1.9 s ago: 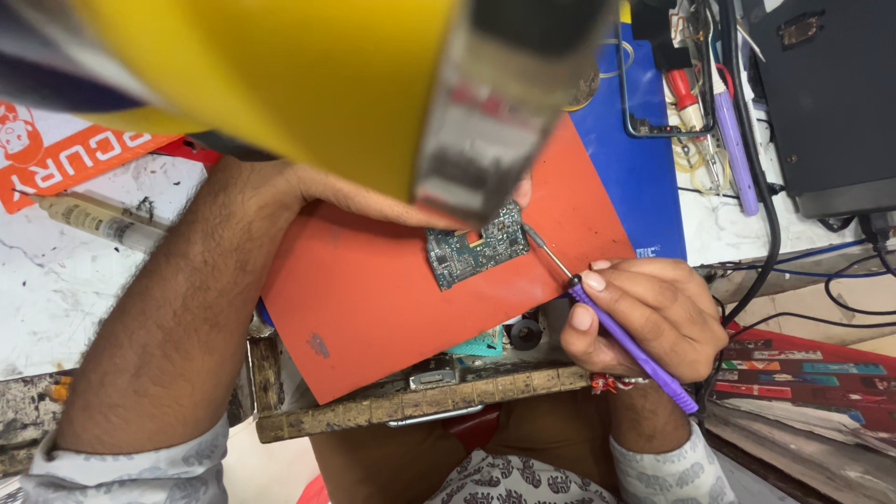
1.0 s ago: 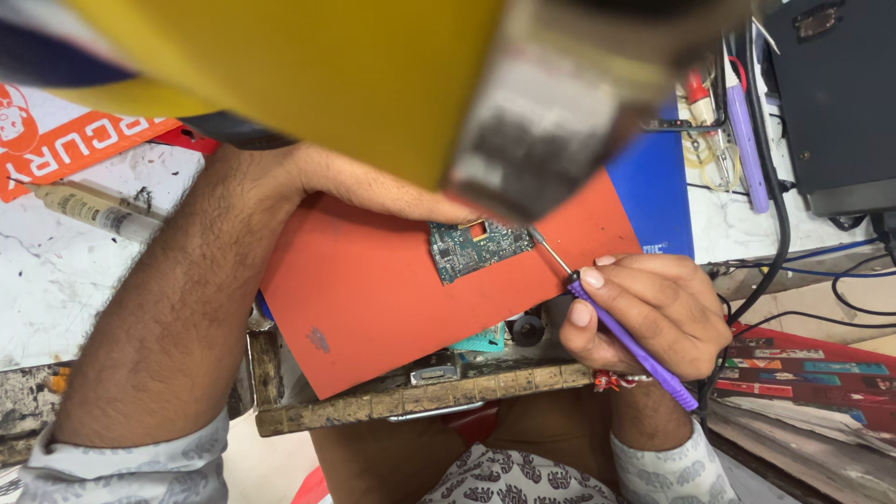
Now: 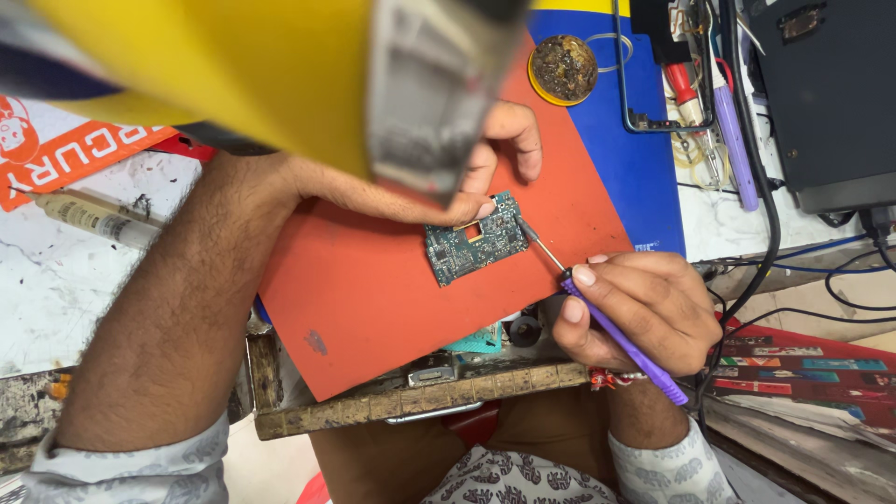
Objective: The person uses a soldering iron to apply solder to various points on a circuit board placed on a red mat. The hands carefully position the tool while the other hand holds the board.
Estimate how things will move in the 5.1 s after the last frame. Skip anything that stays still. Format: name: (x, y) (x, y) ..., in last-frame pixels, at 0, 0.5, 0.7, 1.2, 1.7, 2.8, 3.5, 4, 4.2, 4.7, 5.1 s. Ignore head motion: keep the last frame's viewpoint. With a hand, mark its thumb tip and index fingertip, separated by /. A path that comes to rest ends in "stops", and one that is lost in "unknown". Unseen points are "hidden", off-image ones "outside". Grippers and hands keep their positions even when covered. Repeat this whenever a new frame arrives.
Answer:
purple soldering iron: (606, 319) (608, 322) (627, 319) (699, 262) (674, 268) (669, 269) (668, 271) (667, 274) (664, 273) (664, 274) (654, 268)
left hand: (485, 156)/(516, 188) (482, 101)/(500, 170) (449, 36)/(506, 116) (499, 201)/(510, 192) (496, 198)/(504, 193) (495, 192)/(513, 192) (495, 202)/(512, 195) (496, 195)/(512, 185) (491, 203)/(507, 191) (494, 202)/(508, 199) (491, 194)/(502, 186)
right hand: (578, 281)/(583, 267) (581, 284)/(588, 271) (599, 287)/(610, 270) (660, 258)/(653, 227) (633, 259)/(636, 236) (626, 257)/(631, 233) (626, 261)/(633, 233) (626, 261)/(634, 232) (625, 261)/(632, 235) (626, 264)/(632, 236) (618, 263)/(623, 231)

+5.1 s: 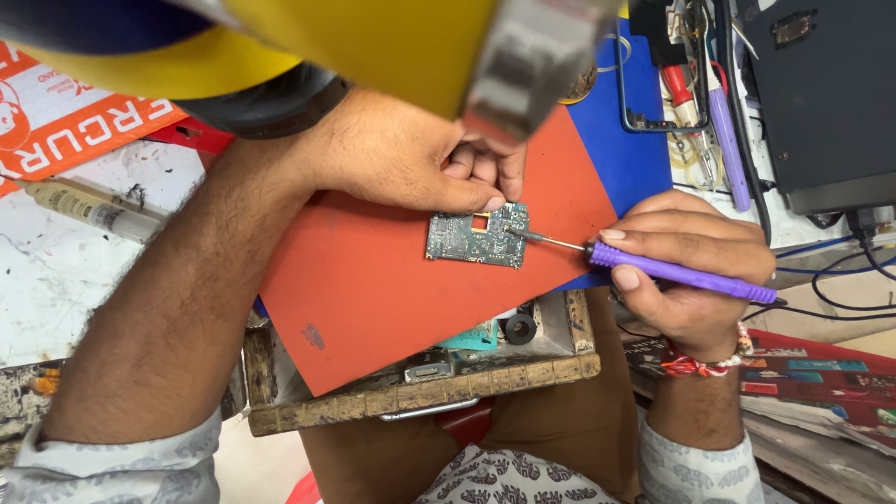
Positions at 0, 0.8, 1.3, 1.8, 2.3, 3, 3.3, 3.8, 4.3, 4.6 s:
purple soldering iron: (644, 263) (640, 266) (638, 265) (641, 267) (642, 265) (659, 265) (652, 252) (663, 255) (660, 257) (656, 261)
small circuit board: (477, 235) (477, 236) (476, 237) (480, 238) (480, 234) (495, 241) (490, 235) (494, 237) (489, 242) (487, 242)
left hand: (486, 194)/(497, 186) (484, 196)/(498, 185) (486, 198)/(497, 183) (500, 202)/(513, 195) (497, 200)/(506, 196) (505, 205)/(517, 202) (506, 199)/(518, 196) (513, 200)/(523, 192) (507, 207)/(520, 200) (507, 208)/(519, 201)
right hand: (610, 258)/(614, 228) (607, 258)/(608, 227) (607, 259)/(609, 231) (611, 260)/(613, 233) (613, 261)/(614, 232) (627, 258)/(625, 233) (626, 248)/(622, 225) (633, 248)/(631, 226) (631, 252)/(628, 224) (626, 255)/(626, 226)

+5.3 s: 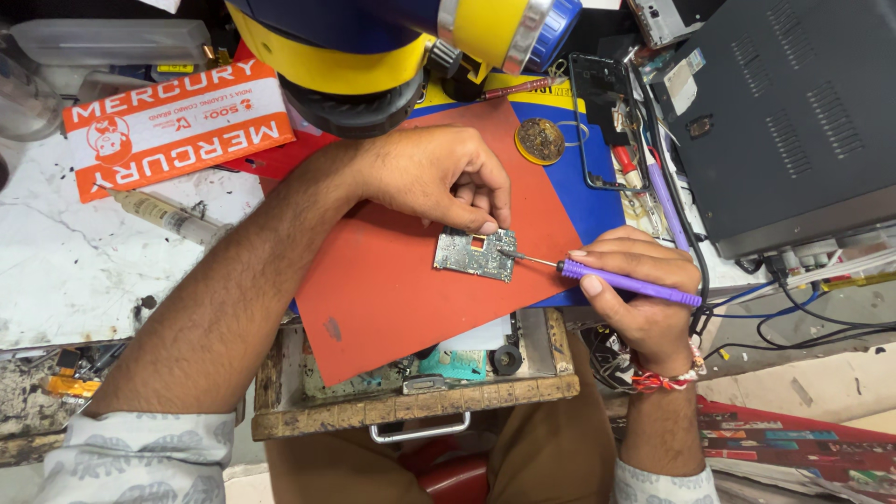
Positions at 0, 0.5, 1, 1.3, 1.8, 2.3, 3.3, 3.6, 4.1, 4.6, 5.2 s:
purple soldering iron: (602, 276) (600, 272) (601, 274) (600, 271) (603, 268) (616, 271) (662, 308) (691, 238) (635, 229) (651, 236) (670, 231)
small circuit board: (475, 253) (475, 250) (501, 259) (501, 259) (501, 259) (501, 259) (501, 259) (501, 259) (521, 258) (513, 275) (495, 248)
red work mat: (438, 245) (438, 245) (438, 245) (438, 245) (438, 245) (444, 234) (478, 233) (497, 225) (484, 218) stops
left hand: (491, 232)/(500, 232) (489, 229)/(499, 231) (499, 218)/(494, 223) (508, 202)/(506, 199) (386, 168)/(139, 46) (402, 327)/(299, 270) (436, 346)/(373, 265) (493, 325)/(449, 231) (513, 300)/(484, 235) (507, 342)/(521, 231) (489, 213)/(470, 230)
right hand: (581, 273)/(579, 249) (580, 271)/(577, 248) (581, 271)/(576, 251) (581, 270)/(577, 250) (580, 267)/(577, 249) (592, 269)/(587, 250) (634, 315)/(635, 298) (696, 243)/(663, 206) (629, 234)/(607, 215) (650, 240)/(625, 219) (677, 235)/(648, 217)

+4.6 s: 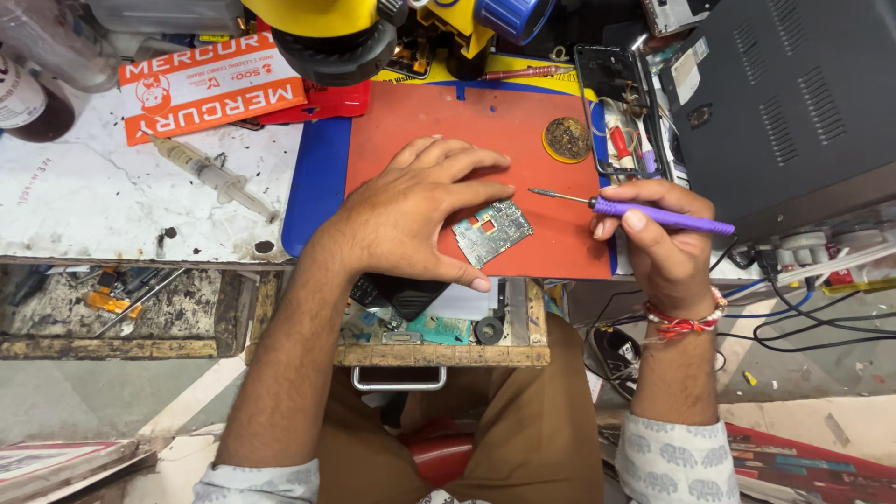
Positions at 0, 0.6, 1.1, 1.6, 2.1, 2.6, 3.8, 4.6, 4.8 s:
purple soldering iron: (633, 211) (651, 208) (637, 213) (632, 219) (612, 227) (597, 235) (597, 232) (602, 233) (605, 234)
small circuit board: (491, 232) (478, 207) (474, 198) (481, 211) (489, 238) stops
left hand: (480, 295)/(503, 193) (472, 170)/(459, 191) (483, 237)/(487, 145) (484, 262)/(503, 136) (475, 274)/(516, 145) (466, 211)/(496, 143) (470, 220)/(481, 196) (478, 266)/(491, 199) (477, 286)/(493, 204)
right hand: (630, 215)/(610, 195) (657, 211)/(633, 194) (637, 223)/(616, 200) (637, 227)/(616, 205) (607, 235)/(592, 212) (593, 241)/(579, 225) stops

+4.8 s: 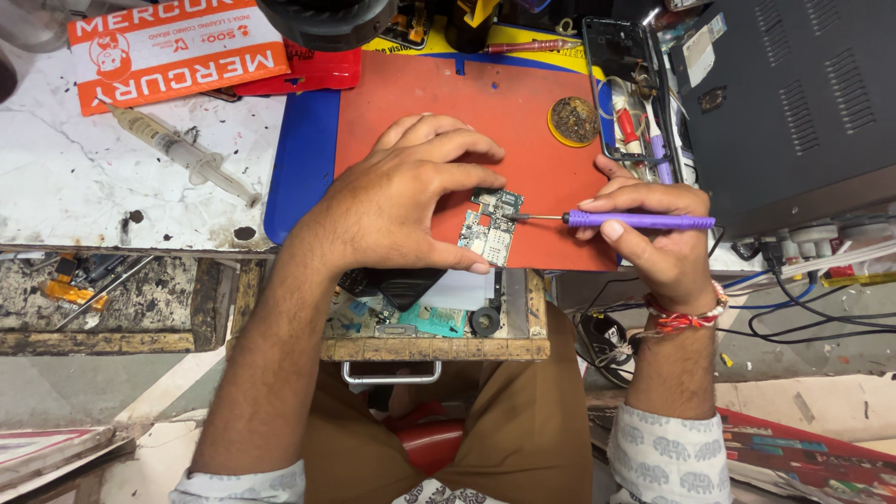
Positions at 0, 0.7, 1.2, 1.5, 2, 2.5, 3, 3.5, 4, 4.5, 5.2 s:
purple soldering iron: (610, 220) (614, 219) (614, 217) (613, 217) (611, 217) (599, 217) (596, 215) (595, 217) (595, 218) (597, 211) (601, 204)
right hand: (603, 224)/(589, 210) (611, 221)/(597, 210) (611, 220)/(595, 208) (611, 221)/(596, 210) (606, 219)/(593, 204) (597, 221)/(583, 205) (592, 223)/(578, 205) (591, 223)/(578, 204) (592, 223)/(578, 202) (593, 219)/(580, 201) (595, 210)/(583, 192)

